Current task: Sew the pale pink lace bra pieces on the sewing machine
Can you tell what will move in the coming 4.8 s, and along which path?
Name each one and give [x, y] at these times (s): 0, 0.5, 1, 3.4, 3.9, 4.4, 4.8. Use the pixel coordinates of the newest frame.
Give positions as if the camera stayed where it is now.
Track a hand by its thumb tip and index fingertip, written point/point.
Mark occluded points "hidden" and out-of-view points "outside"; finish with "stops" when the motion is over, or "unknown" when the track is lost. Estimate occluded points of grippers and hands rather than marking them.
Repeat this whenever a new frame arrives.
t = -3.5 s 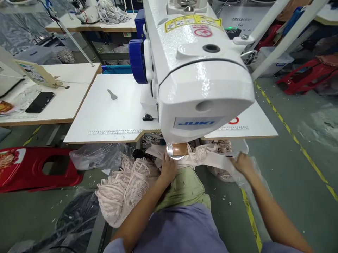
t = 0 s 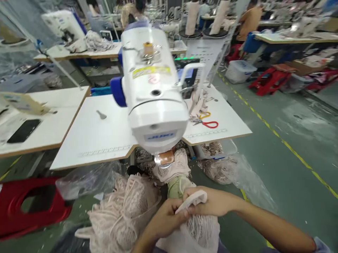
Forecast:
pale pink lace bra: [196, 226] [190, 185] [189, 181] [166, 194] [167, 193] [175, 174] [177, 172]
left hand: [187, 209]/[187, 216] [185, 182]/[183, 191] [192, 178]/[196, 170] [163, 164]/[166, 158] [163, 162]/[166, 157] [163, 165]/[167, 163] [164, 166]/[167, 162]
right hand: [189, 217]/[186, 212] [193, 114]/[196, 113] [193, 118]/[194, 117] unknown

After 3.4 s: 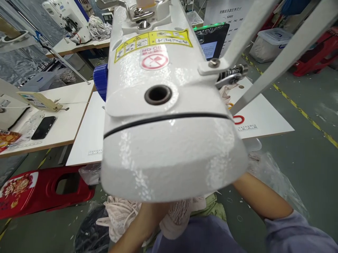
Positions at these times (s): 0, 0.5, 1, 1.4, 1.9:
pale pink lace bra: [178, 214] [180, 213] [189, 188] [192, 186] [195, 188]
left hand: [173, 174]/[177, 165] [174, 172]/[177, 164] [173, 177]/[179, 172] [176, 179]/[178, 172] [177, 180]/[179, 171]

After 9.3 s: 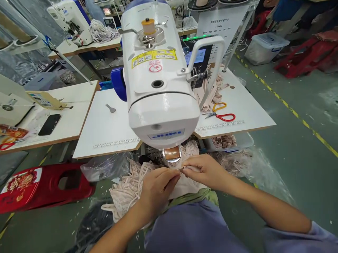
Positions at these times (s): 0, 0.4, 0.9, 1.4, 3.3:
pale pink lace bra: [183, 181] [182, 179] [180, 178] [178, 171] [184, 166]
left hand: [178, 175]/[181, 175] [177, 169]/[178, 167] [175, 164]/[174, 168] [161, 162]/[170, 156] [164, 160]/[169, 154]
right hand: [182, 169]/[181, 175] [180, 171]/[178, 176] [178, 161]/[177, 165] [174, 152]/[177, 157] [178, 146]/[168, 140]

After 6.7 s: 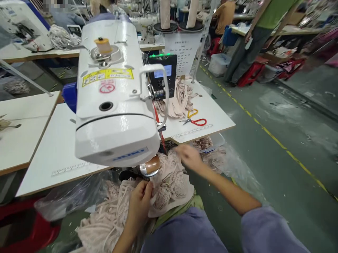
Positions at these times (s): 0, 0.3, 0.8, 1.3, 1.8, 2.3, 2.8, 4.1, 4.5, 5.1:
pale pink lace bra: [170, 186] [171, 186] [160, 194] [158, 196] [157, 198] [163, 190] [165, 193] [166, 174] [163, 170] [167, 171]
red and yellow scissors: [194, 119] [195, 121] [188, 193] [175, 192] [171, 195] [192, 163] [190, 124] stops
left hand: [154, 180]/[152, 193] [157, 183]/[157, 194] [148, 180]/[154, 186] [147, 185]/[149, 193] [149, 184]/[151, 193] [142, 186]/[147, 183] [151, 190]/[152, 195] [147, 172]/[150, 168] [145, 172]/[146, 173] [145, 169]/[146, 166]
right hand: [180, 149]/[172, 147] [196, 121]/[191, 117] [193, 192]/[185, 182] [178, 193]/[169, 186] [172, 196]/[162, 187] [189, 163]/[186, 156] [171, 192]/[165, 176] [149, 147]/[153, 149] [151, 147]/[151, 147] [177, 168]/[177, 164]

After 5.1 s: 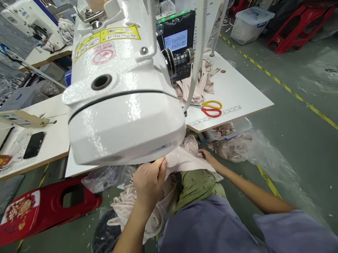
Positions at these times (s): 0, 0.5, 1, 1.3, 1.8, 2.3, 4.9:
pale pink lace bra: [186, 160] [190, 161] [184, 189] [195, 197] [185, 213] [188, 222] [183, 187]
pale pink bra strap: hidden hidden hidden [190, 96] [199, 163] hidden hidden
left hand: [164, 160]/[164, 157] [163, 160]/[162, 156] [222, 227]/[209, 230] [187, 179]/[187, 186] [180, 178]/[183, 177] [190, 187]/[186, 199] [170, 163]/[175, 157]
right hand: [196, 157]/[195, 152] [204, 164]/[212, 168] [195, 156]/[201, 158] [188, 94]/[188, 93] [190, 173]/[191, 172] unknown

